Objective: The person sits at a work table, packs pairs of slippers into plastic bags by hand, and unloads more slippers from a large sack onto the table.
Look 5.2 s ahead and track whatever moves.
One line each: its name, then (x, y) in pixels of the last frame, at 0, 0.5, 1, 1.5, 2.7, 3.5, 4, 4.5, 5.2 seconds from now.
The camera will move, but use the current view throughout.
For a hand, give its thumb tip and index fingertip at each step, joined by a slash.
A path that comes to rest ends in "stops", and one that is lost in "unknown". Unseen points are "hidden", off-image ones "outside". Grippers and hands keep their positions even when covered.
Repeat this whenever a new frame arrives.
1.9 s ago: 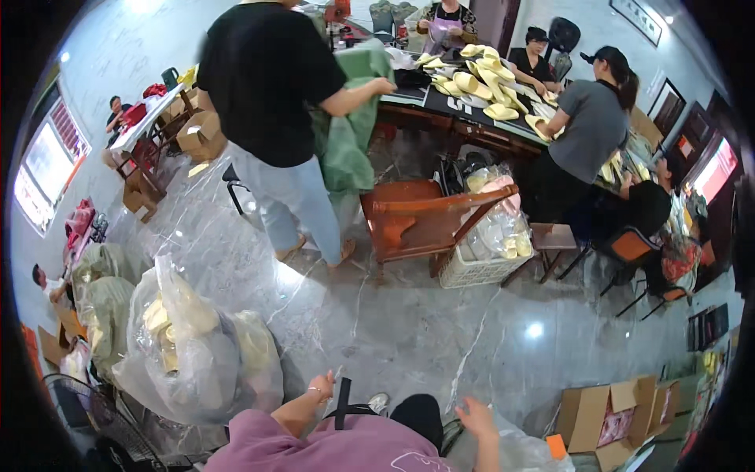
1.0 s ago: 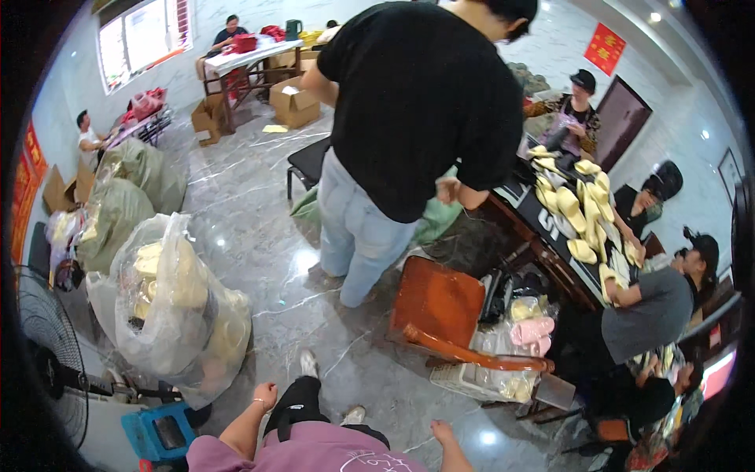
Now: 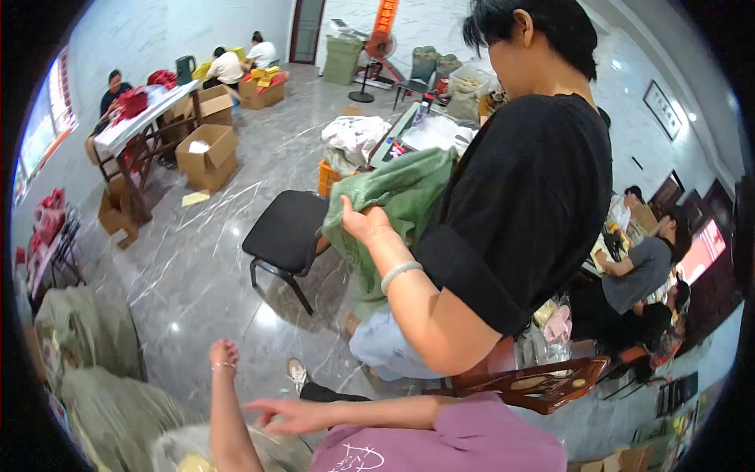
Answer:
left hand: (224, 337)/(228, 340) (154, 202)/(158, 205) (138, 165)/(141, 168) (201, 115)/(205, 118) (186, 43)/(181, 47) (243, 130)/(248, 129) (257, 109)/(259, 109) (284, 96)/(285, 98) (350, 74)/(351, 77)
right hand: (275, 430)/(250, 403) (139, 279)/(131, 239) (98, 188)/(100, 158) (152, 132)/(163, 120) (220, 220)/(226, 224) (281, 151)/(283, 158) (303, 115)/(305, 119) (304, 136)/(305, 140) (345, 92)/(347, 95)

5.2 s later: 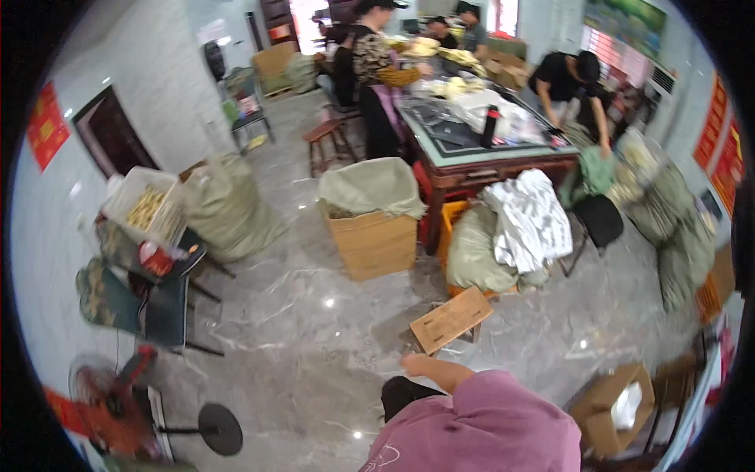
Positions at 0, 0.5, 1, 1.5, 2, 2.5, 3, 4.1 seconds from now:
left hand: (264, 439)/(263, 435) (281, 362)/(280, 359) (212, 326)/(214, 328) (234, 206)/(236, 209) (258, 160)/(259, 165) (257, 135)/(258, 137) (271, 112)/(272, 115) (296, 69)/(296, 73)
right hand: (406, 370)/(406, 366) (451, 386)/(456, 384) (301, 223)/(305, 226) (340, 236)/(343, 237) (310, 150)/(313, 153) (311, 136)/(314, 138) (313, 104)/(314, 105) (315, 68)/(315, 69)

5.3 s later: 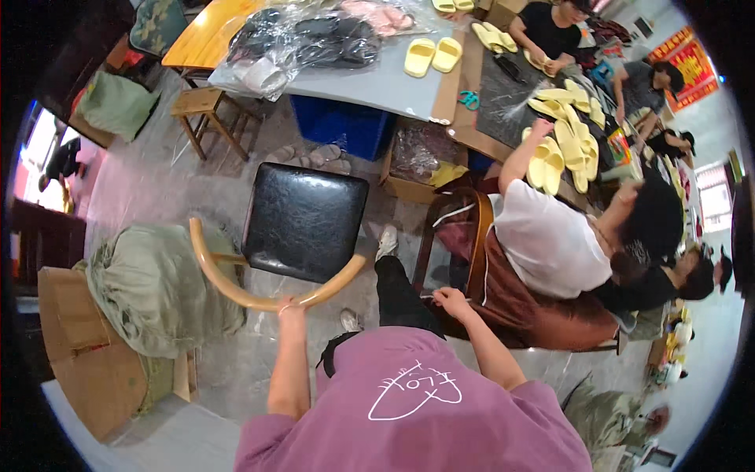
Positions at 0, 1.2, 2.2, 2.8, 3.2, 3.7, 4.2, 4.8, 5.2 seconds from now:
chair with black seat and curved wooden back: (297, 230) (286, 233) (266, 175) (277, 179) (258, 178) stops
bagged pair of off-white slippers: (295, 156) (295, 156) hidden hidden hidden (281, 168) (284, 165) (246, 145) (257, 148)
left hand: (293, 299)/(290, 299) (267, 322)/(256, 347) (279, 174)/(278, 176) (287, 170)/(286, 170) (276, 171)/(275, 172) (272, 184)/(270, 186) (268, 181)/(261, 181) (269, 160)/(269, 156) (313, 167)/(306, 172)
right hand: (434, 294)/(435, 296) (448, 178)/(448, 180) (374, 144)/(374, 147) (320, 120)/(316, 113) (322, 111)/(323, 96) (347, 110)/(344, 91) (422, 130)/(432, 108) (374, 119)/(393, 99) (403, 126)/(418, 106)

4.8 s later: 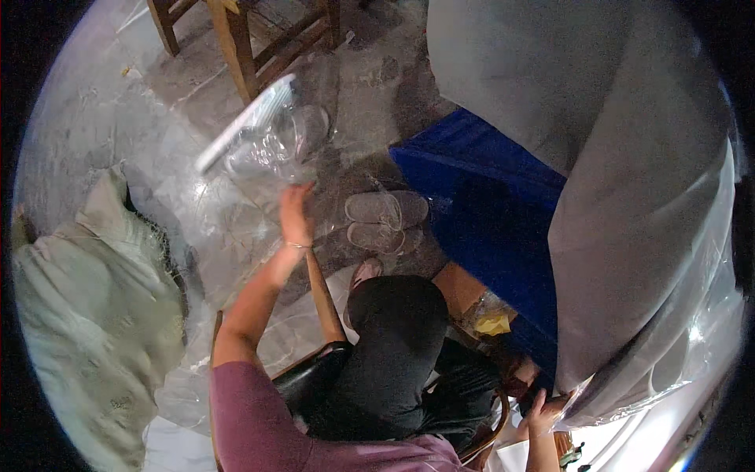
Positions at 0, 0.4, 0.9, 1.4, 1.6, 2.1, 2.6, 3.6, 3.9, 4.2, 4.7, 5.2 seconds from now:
bagged pair of off-white slippers: (267, 132) (292, 164) (292, 164) hidden hidden hidden hidden hidden hidden hidden hidden hidden
pair of light grey slippers: (385, 222) (385, 222) (354, 232) (351, 297) outside hidden (698, 377) (605, 406) (588, 379) (576, 381) (579, 384) (581, 377)
clear plastic bag: (377, 222) (377, 222) (349, 228) (343, 287) outside hidden (707, 379) (583, 407) (572, 383) (563, 379) (565, 387) (565, 376)
left hand: (303, 198)/(308, 185) (363, 211)/(343, 200) (348, 217)/(344, 214) (272, 213)/(279, 207) unknown
right hand: (538, 392)/(568, 382) (539, 397)/(566, 395) (523, 385)/(556, 379) (535, 375)/(566, 370) (530, 381)/(564, 374) outside/(617, 464) (671, 401)/(680, 383) (616, 424)/(620, 413) (621, 379)/(625, 361) (568, 407)/(567, 405) (572, 398)/(586, 381) (580, 377)/(591, 370)

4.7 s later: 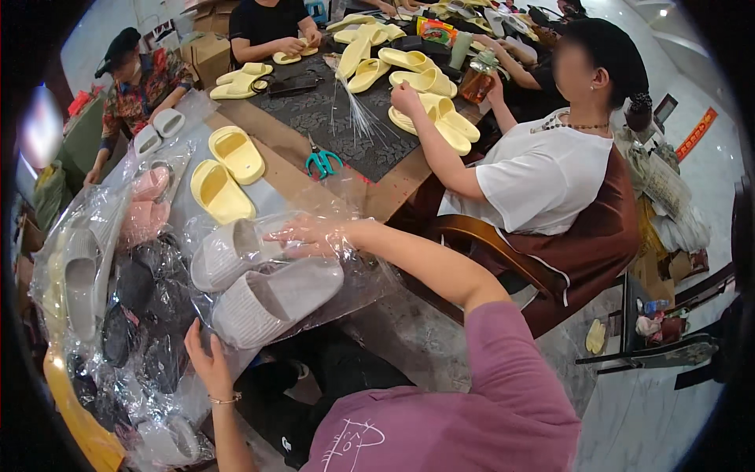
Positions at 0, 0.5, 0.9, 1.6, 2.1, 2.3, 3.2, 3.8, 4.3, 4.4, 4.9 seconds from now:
pair of light grey slippers: (262, 278) (260, 271) (279, 286) (326, 286) (449, 189) (294, 252) (292, 242) (300, 236) (270, 243) (259, 249) (243, 287)
clear plastic bag: (289, 274) (284, 272) (305, 273) (278, 282) (280, 258) (250, 336) (266, 271) stops
bagged pair of black slippers: (168, 340) (168, 340) (168, 340) (168, 340) (168, 340) (168, 340) (165, 315) (164, 302) (152, 318) (150, 298) (149, 256)
left hand: (210, 337)/(198, 322) (199, 326)/(202, 318) (199, 338)/(211, 331) (187, 312)/(204, 323) (192, 322)/(209, 325) (205, 326)/(216, 324) (205, 359)/(178, 315) (196, 355)/(188, 317) (181, 342)/(166, 306) (169, 329)/(152, 297) (176, 254)/(151, 224)
right hand: (294, 260)/(272, 241) (253, 285)/(244, 268) (273, 289)/(267, 271) (357, 258)/(354, 244) (464, 198)/(464, 190) (335, 242)/(330, 217) (281, 256)/(280, 236) (281, 257)/(281, 234) (285, 254)/(284, 236) (290, 249)/(291, 234) (282, 272)/(281, 261)

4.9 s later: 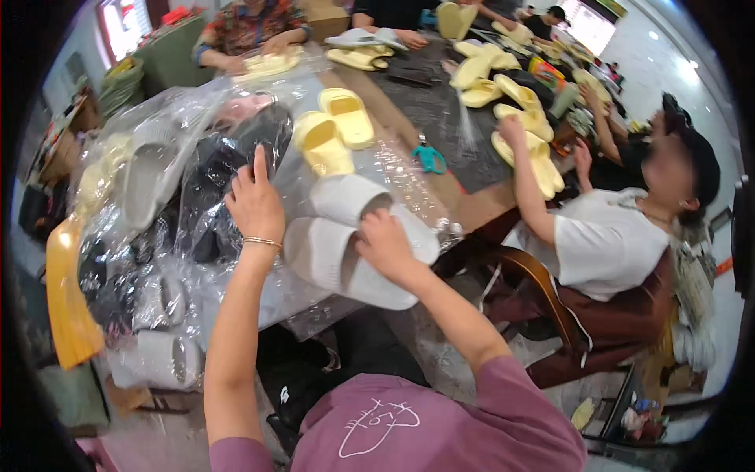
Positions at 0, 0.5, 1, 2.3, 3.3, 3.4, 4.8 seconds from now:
pair of light grey slippers: (357, 241) (379, 244) (401, 228) (464, 177) (432, 191) stops
bagged pair of black slippers: (234, 177) (237, 207) (237, 207) (237, 207) (238, 206) (236, 209) (297, 192)
left hand: (265, 186)/(255, 147) (311, 300)/(295, 268) (293, 306)/(275, 278) (521, 280)/(520, 265) (419, 290)/(410, 263) (414, 296)/(405, 269) (285, 306)/(273, 280)
right hand: (363, 243)/(366, 233) (359, 253)/(361, 238) (401, 218)/(409, 215) (468, 167)/(477, 172) (284, 177)/(298, 146) (279, 185)/(290, 147) (334, 143)/(269, 147)

